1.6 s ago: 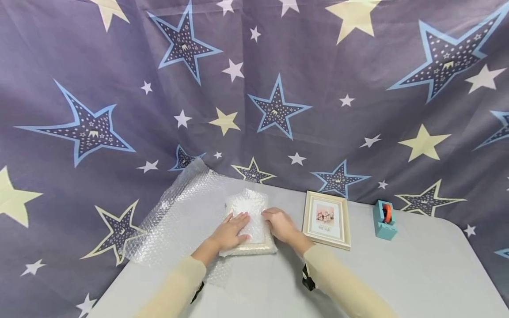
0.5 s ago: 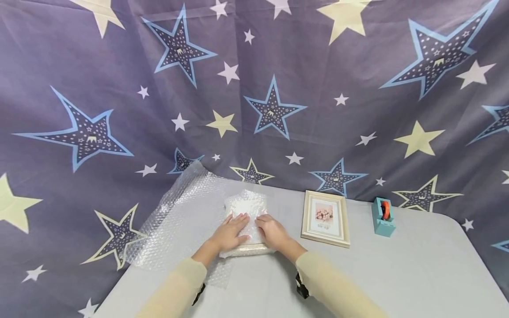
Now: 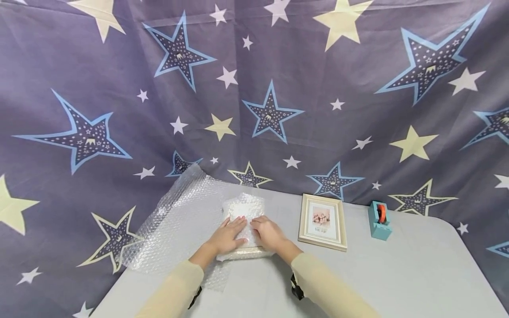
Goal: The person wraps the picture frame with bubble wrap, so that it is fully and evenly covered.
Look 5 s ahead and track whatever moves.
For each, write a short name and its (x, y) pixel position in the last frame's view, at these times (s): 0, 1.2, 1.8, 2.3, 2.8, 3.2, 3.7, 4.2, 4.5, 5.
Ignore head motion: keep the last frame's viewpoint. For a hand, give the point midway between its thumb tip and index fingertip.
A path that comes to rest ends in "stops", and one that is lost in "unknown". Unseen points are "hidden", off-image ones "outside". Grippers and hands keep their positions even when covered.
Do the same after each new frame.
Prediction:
right hand: (248, 226) (256, 222) (246, 229) (248, 231) (259, 221) stops

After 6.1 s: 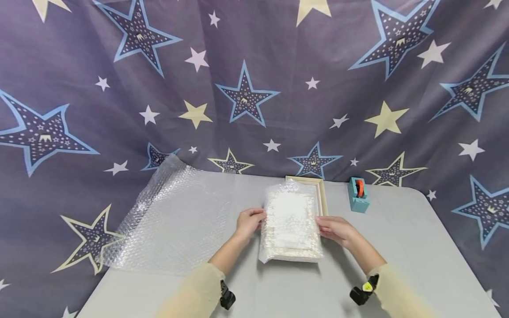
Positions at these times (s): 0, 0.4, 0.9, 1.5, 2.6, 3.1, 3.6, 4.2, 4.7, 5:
bubble-wrapped picture frame: (291, 223) (328, 237) (342, 256) (342, 264) stops
clear bubble wrap sheet: (175, 221) (175, 221) (175, 221) (175, 221) (175, 221) (175, 221) (175, 221) (189, 216) (192, 220) (200, 219)
left hand: (260, 212) (296, 226) (310, 241) (309, 249) (247, 217) (175, 211) (130, 217) (129, 218) (134, 210) (143, 206)
right hand: (310, 219) (346, 234) (361, 256) (362, 259) (311, 214) (258, 214) (229, 220) (223, 222) (217, 227) (222, 228)

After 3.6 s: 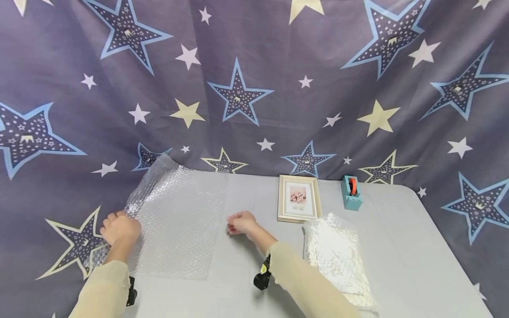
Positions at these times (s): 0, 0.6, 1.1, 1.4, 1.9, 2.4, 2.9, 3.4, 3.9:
clear bubble wrap sheet: (169, 222) (171, 222) (174, 226) (183, 223) (200, 216) (213, 219) (212, 222) (209, 221) (209, 219)
left hand: (121, 219) (120, 220) (125, 212) (134, 208) (154, 199) (163, 205) stops
right hand: (223, 220) (217, 222) (210, 228) (216, 229) (238, 232) (248, 234) (247, 236) (243, 236) (245, 233)

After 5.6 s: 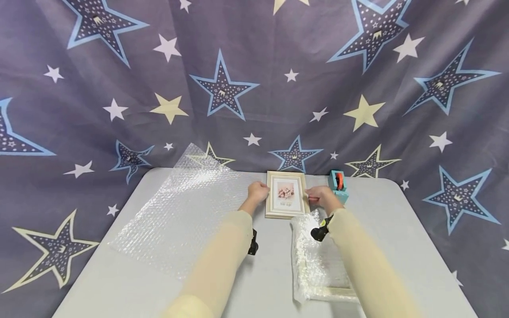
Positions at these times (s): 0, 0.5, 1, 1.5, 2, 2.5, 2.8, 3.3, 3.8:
cream wooden picture frame: (287, 194) (286, 191) (282, 181) (257, 183) (222, 199) (202, 209) (201, 211) (200, 214) (198, 215)
left hand: (262, 189) (263, 188) (256, 179) (230, 183) (193, 200) (174, 210) (173, 213) (174, 218) (171, 218)

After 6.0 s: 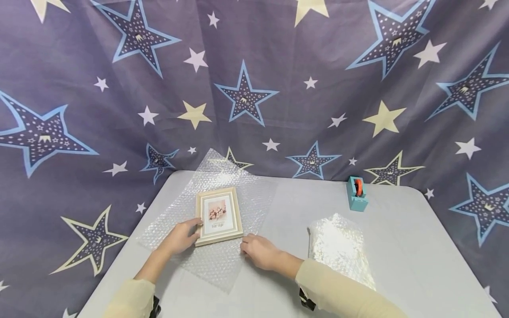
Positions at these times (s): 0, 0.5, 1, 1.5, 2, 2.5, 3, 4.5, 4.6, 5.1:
clear bubble wrap sheet: (212, 222) (213, 213) stops
left hand: (196, 226) (197, 220) (196, 215) (199, 223) (199, 223) (199, 224) (200, 224) (185, 181) (186, 182) (201, 182)
right hand: (239, 253) (238, 235) (238, 222) (237, 221) (234, 214) (225, 231) stops

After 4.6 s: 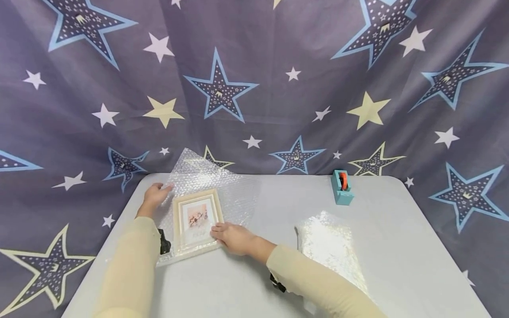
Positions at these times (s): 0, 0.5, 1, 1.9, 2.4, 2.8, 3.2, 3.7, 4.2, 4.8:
clear bubble wrap sheet: (194, 213) (197, 215) (197, 217) (196, 221) (195, 221) (195, 221) (197, 221) stops
left hand: (161, 185) (178, 184) (189, 174) (193, 195) (192, 225) (193, 234) (198, 233) (201, 234) stops
right hand: (209, 235) (210, 236) (210, 236) (210, 237) (209, 237) (209, 237) (210, 237) (214, 239) (234, 219) (256, 203)

